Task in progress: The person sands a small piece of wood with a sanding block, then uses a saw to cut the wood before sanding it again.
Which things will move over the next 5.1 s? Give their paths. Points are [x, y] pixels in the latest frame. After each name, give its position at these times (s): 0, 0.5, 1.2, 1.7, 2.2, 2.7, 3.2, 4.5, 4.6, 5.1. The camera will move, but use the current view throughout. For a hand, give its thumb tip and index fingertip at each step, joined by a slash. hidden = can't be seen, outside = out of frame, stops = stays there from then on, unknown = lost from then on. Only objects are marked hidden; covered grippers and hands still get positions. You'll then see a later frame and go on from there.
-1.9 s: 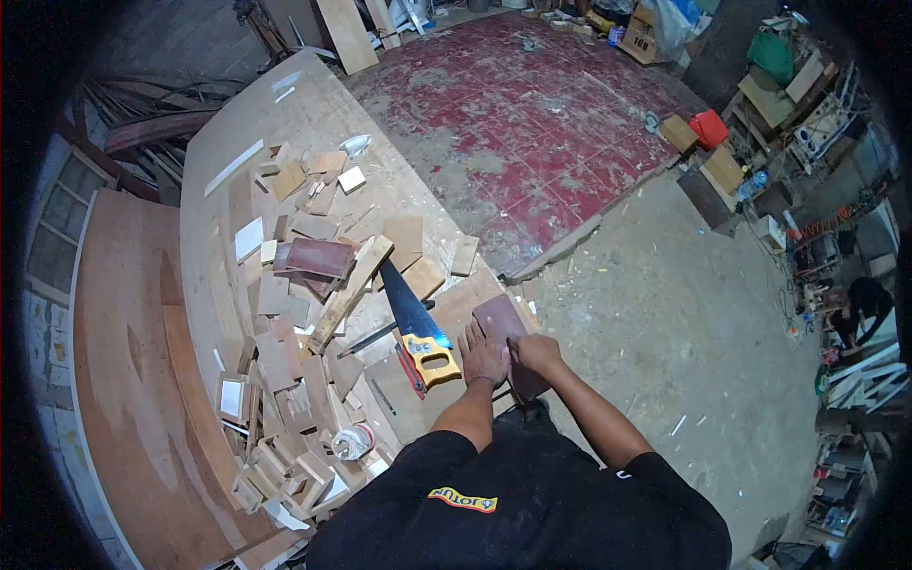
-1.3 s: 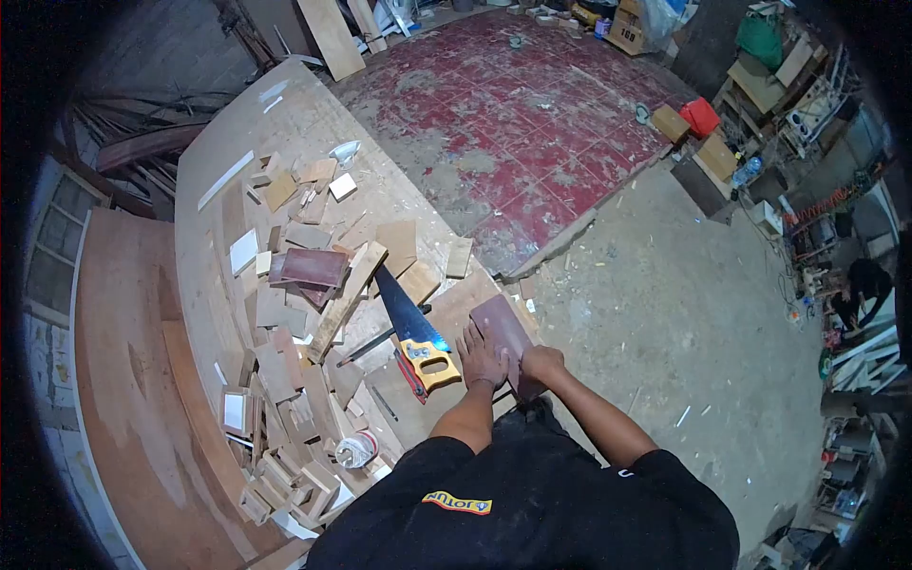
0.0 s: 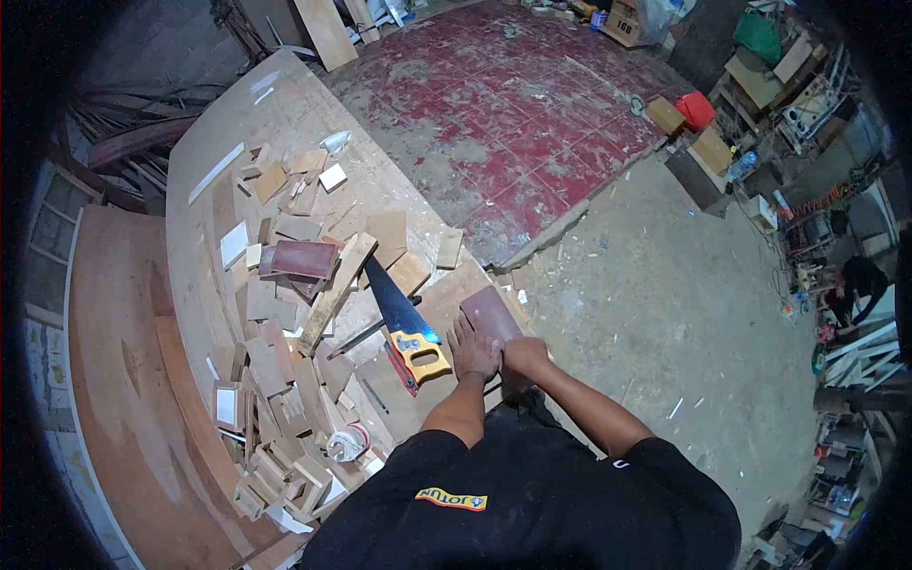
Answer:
small light wood strip: [502, 355] [508, 361] [511, 349] [520, 305] [527, 301] [524, 308] [533, 313] [493, 310] [493, 312] [517, 343]
right hand: [505, 357]/[513, 357] [513, 359]/[517, 360] [520, 356]/[522, 348] [518, 316]/[517, 298] [525, 311]/[520, 295] [528, 306]/[515, 298] [538, 299]/[513, 301] [485, 314]/[493, 305] [486, 314]/[495, 305] [509, 346]/[520, 338]

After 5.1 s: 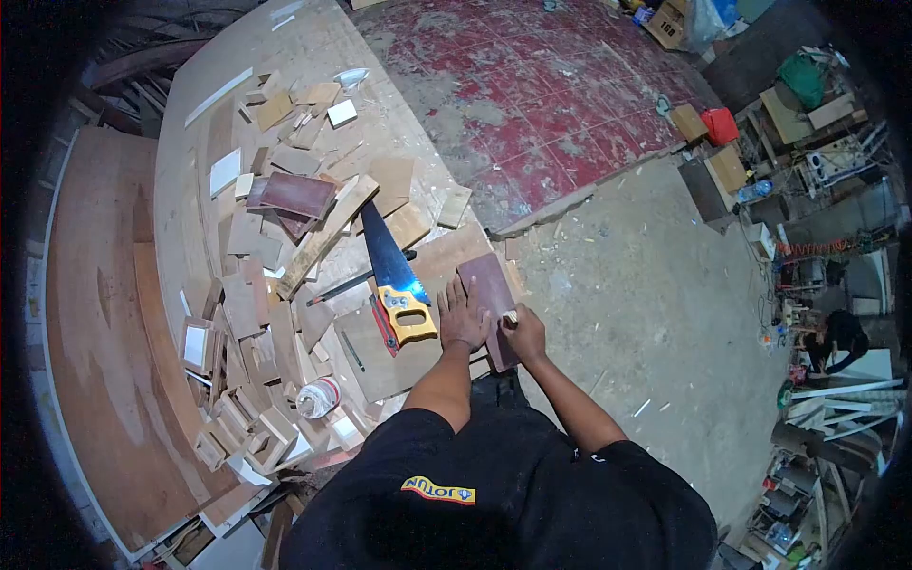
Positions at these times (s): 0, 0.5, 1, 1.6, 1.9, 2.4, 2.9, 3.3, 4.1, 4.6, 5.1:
small light wood strip: [510, 318] [530, 289] [524, 290] [504, 278] [502, 298] [498, 277] [483, 282] [439, 278] [475, 284] [500, 288] [505, 291]
right hand: [502, 319]/[514, 313] [529, 289]/[533, 282] [530, 293]/[533, 291] [498, 290]/[499, 271] [498, 309]/[498, 291] [502, 281]/[499, 267] [486, 284]/[486, 271] [441, 274]/[432, 263] [472, 281]/[471, 253] [500, 283]/[508, 256] [503, 289]/[503, 263]

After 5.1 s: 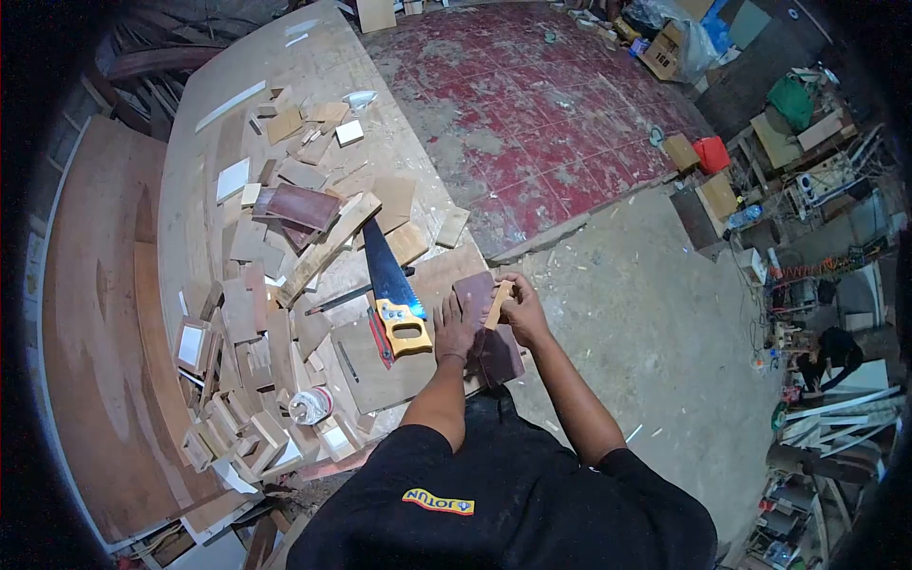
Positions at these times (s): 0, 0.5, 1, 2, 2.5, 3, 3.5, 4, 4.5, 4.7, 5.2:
small light wood strip: [499, 305] [500, 304] [515, 322] [491, 319] [487, 306] [489, 314] [491, 321] [488, 308] [490, 323] [489, 303] [496, 311]
right hand: [498, 303]/[498, 278] [498, 303]/[507, 287] [513, 327]/[517, 319] [489, 330]/[494, 304] [488, 313]/[490, 289] [502, 352]/[502, 343] [491, 323]/[493, 301] [492, 311]/[492, 297] [497, 330]/[495, 323] [487, 314]/[484, 298] [498, 323]/[496, 304]

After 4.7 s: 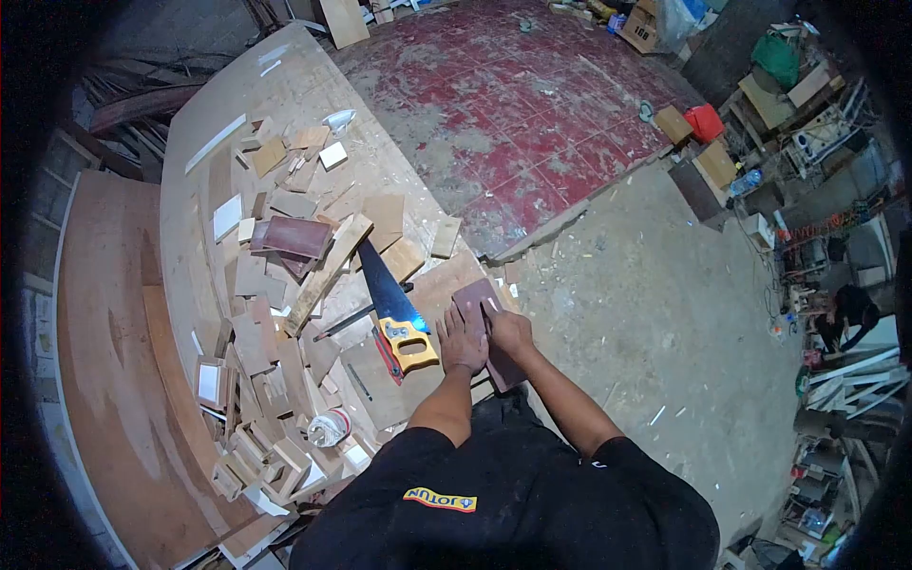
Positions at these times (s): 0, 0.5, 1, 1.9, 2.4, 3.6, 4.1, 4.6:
right hand: [489, 321]/[484, 305] [500, 328]/[497, 310] [491, 327]/[489, 303] [497, 333]/[494, 309] [489, 318]/[485, 294] [494, 332]/[489, 304] [498, 342]/[504, 342] [491, 337]/[489, 315]

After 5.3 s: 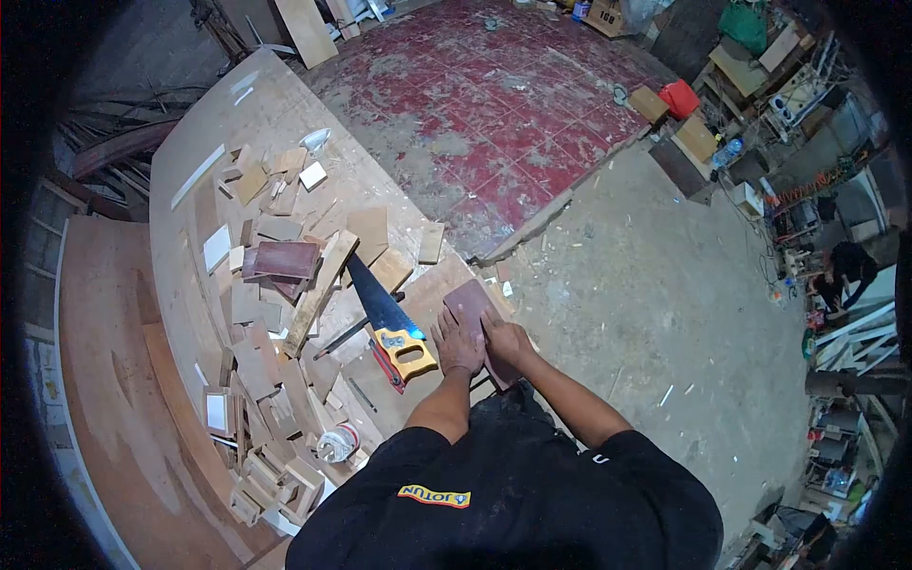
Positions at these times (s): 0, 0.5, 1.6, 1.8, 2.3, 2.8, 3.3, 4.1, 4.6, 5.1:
small light wood strip: hidden hidden hidden hidden hidden [508, 282] [519, 278] [521, 280] [529, 297] [529, 300]
right hand: [490, 334]/[487, 314] [477, 323]/[469, 300] [500, 351]/[498, 339] [496, 343]/[499, 341] [504, 351]/[506, 352] [511, 292]/[517, 255] [517, 294]/[528, 247] [523, 290]/[519, 256] [536, 287]/[519, 263] [537, 286]/[520, 265]

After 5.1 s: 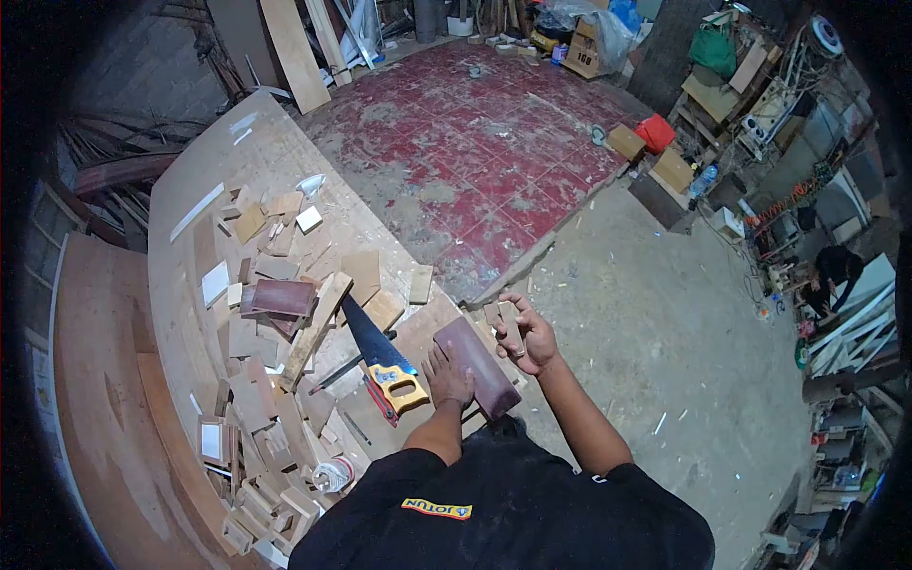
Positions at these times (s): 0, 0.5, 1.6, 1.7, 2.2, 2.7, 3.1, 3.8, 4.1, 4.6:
small light wood strip: [512, 328] [509, 326] [480, 342] [475, 346] hidden hidden hidden hidden hidden hidden
right hand: [518, 314]/[502, 297] [511, 320]/[499, 302] [480, 347]/[480, 330] [474, 352]/[475, 336] [472, 358]/[471, 341] [469, 353]/[468, 337] [472, 355]/[470, 341] [469, 349]/[468, 340] [472, 363]/[472, 353] [470, 359]/[472, 353]

